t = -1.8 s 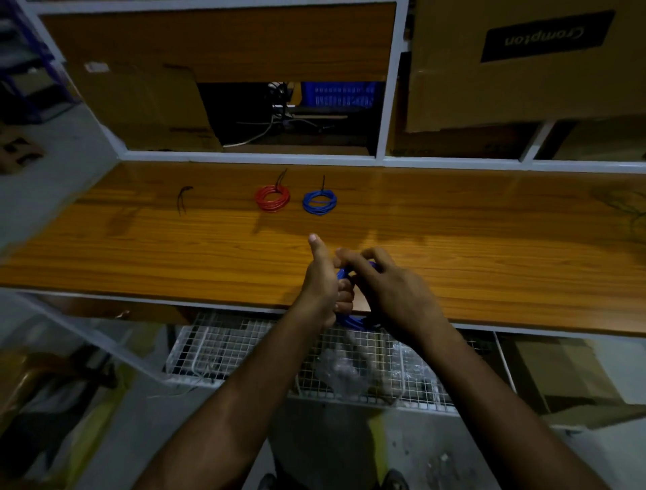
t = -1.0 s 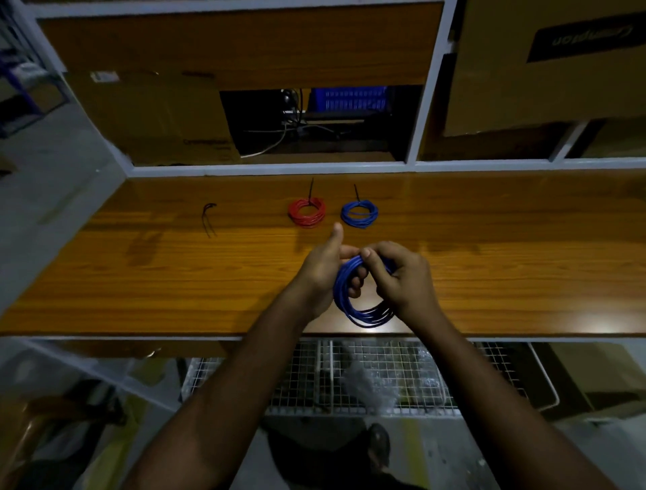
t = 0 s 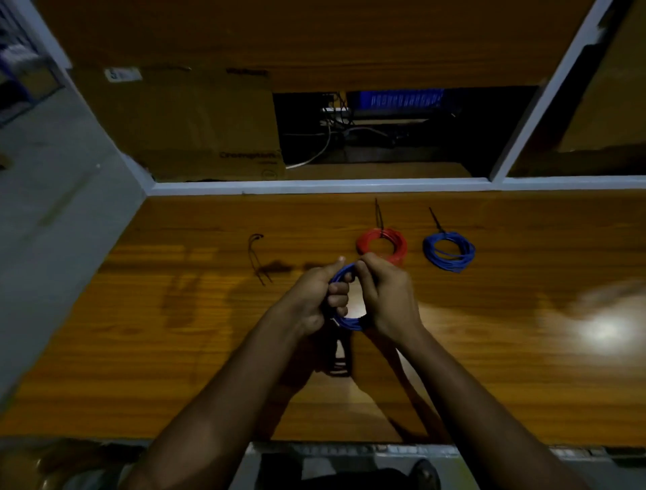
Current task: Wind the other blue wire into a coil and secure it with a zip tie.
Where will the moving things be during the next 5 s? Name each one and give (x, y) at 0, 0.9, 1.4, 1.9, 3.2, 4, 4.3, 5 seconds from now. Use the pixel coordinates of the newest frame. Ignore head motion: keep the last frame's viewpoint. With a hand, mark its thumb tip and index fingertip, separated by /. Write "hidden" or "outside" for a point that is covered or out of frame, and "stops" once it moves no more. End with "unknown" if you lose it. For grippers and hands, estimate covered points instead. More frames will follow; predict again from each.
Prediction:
blue wire coil: (350, 298) (230, 269) (228, 254) (232, 259) (247, 262) (248, 261) (248, 269) (261, 276)
black zip tie: (255, 258) (248, 242) (255, 253) (258, 255) (241, 247) (250, 231) (264, 235) (279, 224)
left hand: (343, 257)/(350, 279) (220, 241)/(213, 256) (216, 229)/(211, 242) (219, 229)/(216, 246) (239, 224)/(248, 229) (249, 226)/(261, 231) (251, 235)/(261, 240) (255, 237)/(265, 240)
right hand: (359, 261)/(361, 279) (263, 239)/(259, 236) (247, 244)/(248, 242) (260, 252)/(263, 243) (239, 208)/(238, 212) (241, 249)/(244, 244) (240, 247)/(246, 239) (259, 233)/(272, 224)

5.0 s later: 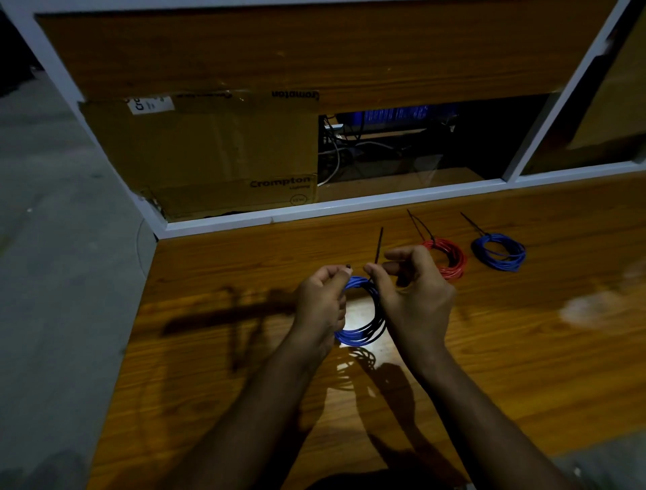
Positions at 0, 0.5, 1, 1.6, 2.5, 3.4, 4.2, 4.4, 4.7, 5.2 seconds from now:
blue wire coil: (359, 311) (355, 311) (351, 310) (349, 310) (349, 303) (345, 305) (370, 306) (386, 302) (469, 281) (558, 246)
black zip tie: (378, 253) (354, 270) (350, 268) (350, 266) (344, 262) (336, 244) (347, 249) (365, 251) (452, 230) (526, 220)
left hand: (346, 269)/(352, 271) (343, 269)/(347, 273) (343, 264)/(348, 267) (342, 264)/(346, 267) (338, 261)/(346, 261) (324, 264)/(336, 268) (347, 270)/(357, 278) (360, 261)/(377, 273) (447, 269)/(452, 265) (551, 249)/(533, 242)
right hand: (371, 266)/(384, 254) (367, 277)/(368, 267) (365, 276)/(369, 264) (361, 276)/(365, 266) (343, 247)/(344, 259) (333, 210)/(331, 218) (383, 251)/(368, 271) (419, 284)/(397, 290) (501, 277)/(485, 272) (596, 244)/(584, 238)

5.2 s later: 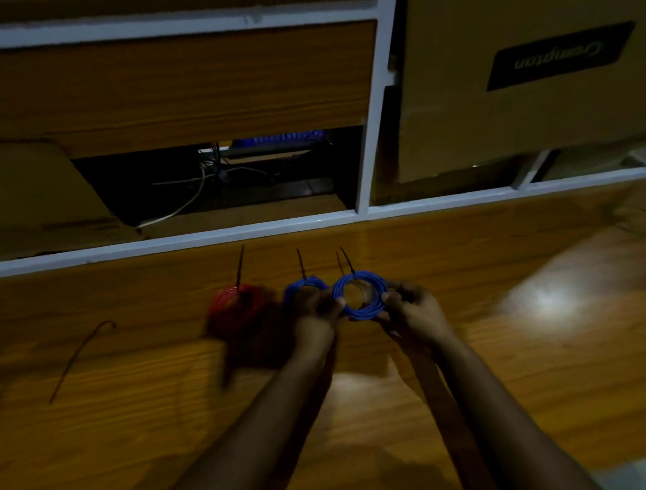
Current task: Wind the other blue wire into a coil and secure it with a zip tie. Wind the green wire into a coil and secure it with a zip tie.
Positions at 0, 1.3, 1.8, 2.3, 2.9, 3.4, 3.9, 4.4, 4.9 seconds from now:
blue wire coil: (360, 295) (376, 284) stops
black zip tie: (348, 262) (362, 253) stops
green wire: hidden outside outside outside (603, 294) (582, 281) (570, 292) (636, 281) outside

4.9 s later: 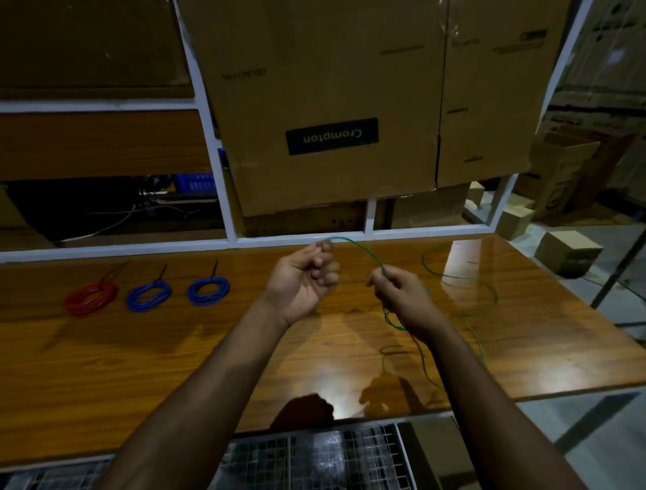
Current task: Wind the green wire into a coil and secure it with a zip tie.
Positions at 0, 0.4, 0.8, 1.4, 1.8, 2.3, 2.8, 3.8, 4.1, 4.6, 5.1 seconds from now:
green wire: (392, 303) (399, 323) (375, 291) (342, 238) (341, 259) (347, 260) (350, 265) (334, 220) (333, 215) (343, 238) (319, 209)
left hand: (324, 252)/(329, 249) (305, 219)/(308, 217) (299, 202)/(299, 205) (323, 211)/(334, 209) (324, 217)/(335, 218) (324, 224)/(340, 217) (322, 214)/(333, 225) (304, 193)/(310, 203) (306, 194)/(317, 202) (325, 201)/(326, 217) (285, 177)/(281, 193)
right hand: (370, 276)/(367, 286) (355, 302)/(352, 321) (379, 282)/(369, 276) (351, 200)/(353, 201) (354, 211)/(356, 216) (350, 212)/(354, 213) (351, 207)/(359, 206) (351, 259)/(343, 258) (353, 239)/(315, 220) (347, 180)/(371, 195) (372, 268)/(361, 260)

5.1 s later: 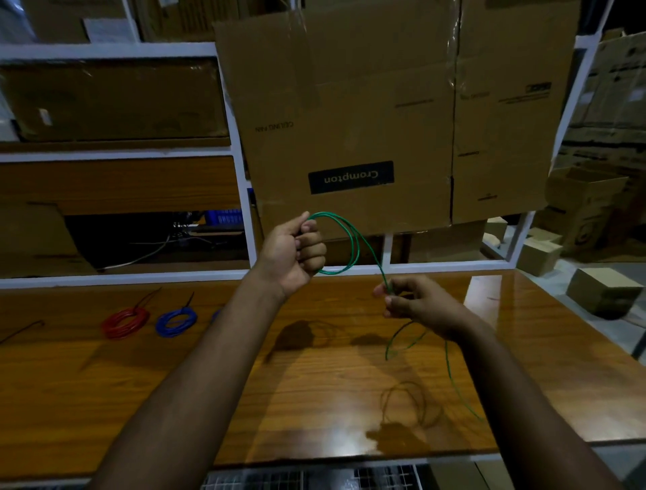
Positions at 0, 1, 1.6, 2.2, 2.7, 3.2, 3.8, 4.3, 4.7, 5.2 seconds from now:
green wire: (337, 245) (349, 281) (343, 283) (325, 261) (332, 278) (333, 277) (338, 265) (337, 247) (323, 235) (339, 236)
left hand: (307, 217)/(303, 232) (329, 217)/(337, 235) (339, 234)/(326, 266) (302, 222)/(296, 241) (313, 230)/(309, 249) (323, 239)/(322, 252) (319, 217)/(315, 236) (307, 217)/(305, 236) (290, 211)/(288, 225) (312, 209)/(316, 226)
right hand: (386, 301)/(376, 293) (333, 241)/(351, 235) (390, 276)/(375, 269) (407, 244)/(396, 235) (383, 257)/(378, 247) (357, 255)/(352, 252) (349, 267)/(354, 270) (411, 281)/(389, 274) (425, 302)/(400, 287) (355, 300)/(350, 304)

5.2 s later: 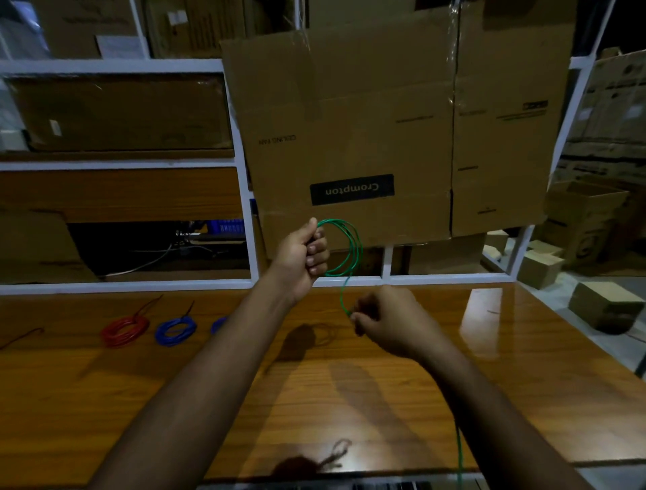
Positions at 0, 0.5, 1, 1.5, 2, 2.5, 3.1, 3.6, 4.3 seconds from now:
green wire: (339, 249) (350, 263) (322, 242) (335, 249) (328, 247) (336, 250) (351, 271) (348, 266) (349, 249)
left hand: (313, 222)/(317, 238) (331, 231)/(334, 248) (295, 214)/(297, 229) (310, 221)/(316, 236) (301, 222)/(306, 236) (311, 227)/(318, 242) (337, 232)/(335, 249) (337, 226)/(335, 247) (323, 219)/(324, 235)
right hand: (355, 313)/(350, 317) (356, 225)/(372, 234) (402, 296)/(385, 292) (338, 331)/(326, 331) (393, 239)/(391, 235) (330, 275)/(321, 269) (353, 231)/(344, 227) (362, 226)/(356, 253) (340, 317)/(346, 327)

